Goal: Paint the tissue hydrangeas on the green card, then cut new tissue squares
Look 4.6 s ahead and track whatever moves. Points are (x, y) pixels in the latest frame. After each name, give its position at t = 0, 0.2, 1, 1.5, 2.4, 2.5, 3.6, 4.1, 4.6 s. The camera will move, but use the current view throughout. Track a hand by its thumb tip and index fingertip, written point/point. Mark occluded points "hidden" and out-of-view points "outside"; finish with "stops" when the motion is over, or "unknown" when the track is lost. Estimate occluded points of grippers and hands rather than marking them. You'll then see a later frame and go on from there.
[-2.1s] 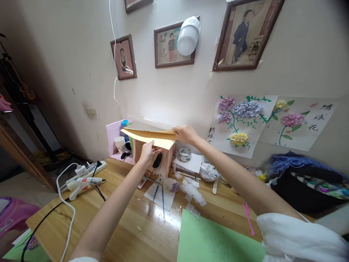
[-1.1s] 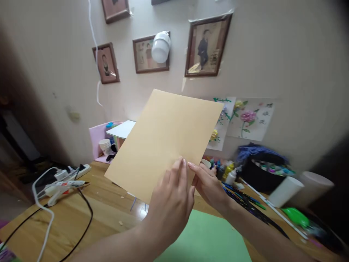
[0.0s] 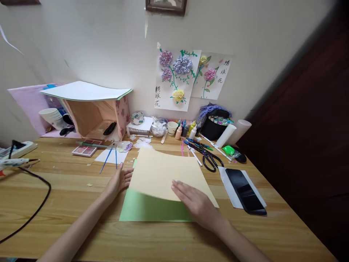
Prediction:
pale yellow card sheet: (169, 177) (166, 186) (178, 167) (259, 134) (259, 164) (255, 164) (245, 169) stops
right hand: (189, 198)/(172, 188) (178, 206)/(164, 199) (209, 185)/(203, 170) (250, 171)/(252, 164) (301, 189)/(293, 172) (293, 186)/(284, 170) unknown

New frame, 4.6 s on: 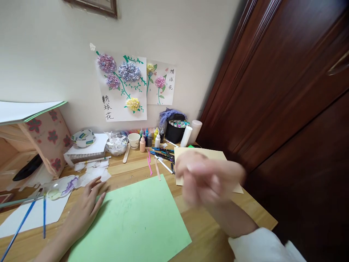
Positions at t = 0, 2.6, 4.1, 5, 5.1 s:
white tissue roll: (186, 136) hidden (138, 163) stops
white tissue sheet: hidden (59, 208) (140, 191) (122, 212) (125, 221)
black-handled scissors: (171, 164) hidden (172, 164) (164, 157) (160, 161)
left hand: (104, 195)/(106, 184) (86, 173)/(92, 172) (134, 185)/(136, 182) (126, 185)/(123, 176) (132, 182)/(129, 168)

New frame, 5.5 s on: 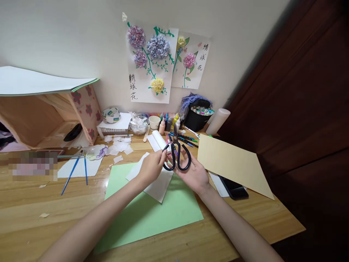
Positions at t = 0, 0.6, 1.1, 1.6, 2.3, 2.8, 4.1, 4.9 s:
white tissue sheet: (157, 185) (156, 176) (154, 176) (156, 163) (149, 169) (152, 165) (148, 170) (148, 171)
left hand: (167, 151)/(166, 162) (147, 164)/(140, 161) (147, 162)/(145, 161) (149, 160)/(151, 157) (154, 164)/(160, 167) (148, 161)/(155, 161) (144, 161)/(157, 160) (139, 157)/(157, 160)
right hand: (189, 151)/(182, 150) (183, 161)/(184, 156) (176, 160)/(175, 156) (172, 161)/(173, 158) (162, 182)/(153, 175) (165, 169)/(165, 157) (163, 178)/(153, 167) (164, 179)/(152, 170)

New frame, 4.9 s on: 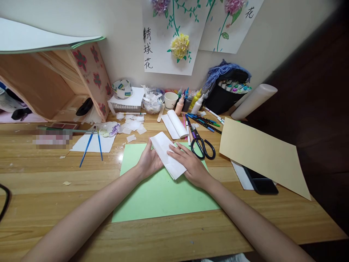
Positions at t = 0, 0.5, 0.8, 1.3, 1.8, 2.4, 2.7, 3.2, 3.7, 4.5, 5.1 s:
white tissue sheet: (167, 155) (167, 155) (173, 164) (176, 165) (178, 164) (177, 166) stops
left hand: (153, 138)/(173, 142) (166, 146)/(173, 143) (175, 154)/(182, 153) (180, 155)/(185, 164) (184, 160)/(179, 168) (184, 157)/(177, 168) (183, 155)/(177, 167) (182, 155)/(178, 168) (181, 153)/(179, 167) (183, 154)/(184, 164) (184, 157)/(183, 167)
right hand: (180, 163)/(167, 152) (174, 173)/(166, 153) (187, 151)/(177, 148) (182, 149)/(184, 157) (191, 144)/(192, 139) (189, 144)/(191, 146) (190, 144)/(192, 145) (187, 145)/(188, 148) (187, 146)/(189, 148) (186, 146)/(185, 144) (185, 146)/(185, 146)

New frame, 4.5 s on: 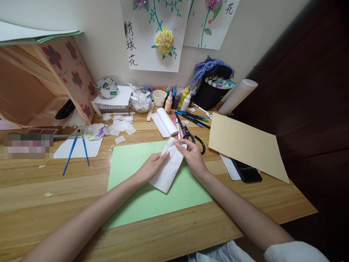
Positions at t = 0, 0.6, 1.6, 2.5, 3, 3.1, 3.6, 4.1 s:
white tissue sheet: (168, 164) (168, 166) (167, 161) (160, 152) (158, 147) (157, 145) (145, 113) (141, 105)
black-handled scissors: (191, 138) (191, 138) (191, 138) (191, 138) (191, 138) (191, 138) (195, 137) (187, 154)
left hand: (172, 152)/(175, 162) (174, 155)/(174, 165) (167, 151)/(165, 163) (157, 144)/(156, 156) (164, 146)/(163, 151) (165, 147)/(163, 148) (156, 118)/(153, 119) (153, 109)/(152, 110)
right hand: (176, 144)/(175, 142) (175, 144)/(175, 144) (170, 150)/(171, 154) (165, 155)/(165, 159) (167, 152)/(167, 161) (176, 145)/(173, 153) (192, 143)/(194, 142) (199, 143)/(179, 164)

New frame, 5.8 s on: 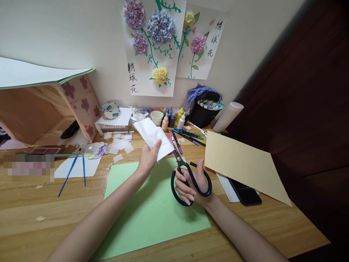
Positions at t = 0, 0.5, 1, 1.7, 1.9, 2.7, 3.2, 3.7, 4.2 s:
white tissue sheet: (154, 138) (155, 138) (159, 141) (163, 145) (165, 147) (163, 148) (165, 149) (167, 151) (171, 155)
left hand: (162, 140)/(162, 146) (163, 141)/(162, 147) (167, 143)/(166, 150) (171, 146)/(169, 153) (173, 148)/(171, 156) (168, 144)/(166, 146) (170, 148)/(170, 149) (173, 150)/(174, 153) (175, 153)/(177, 159)

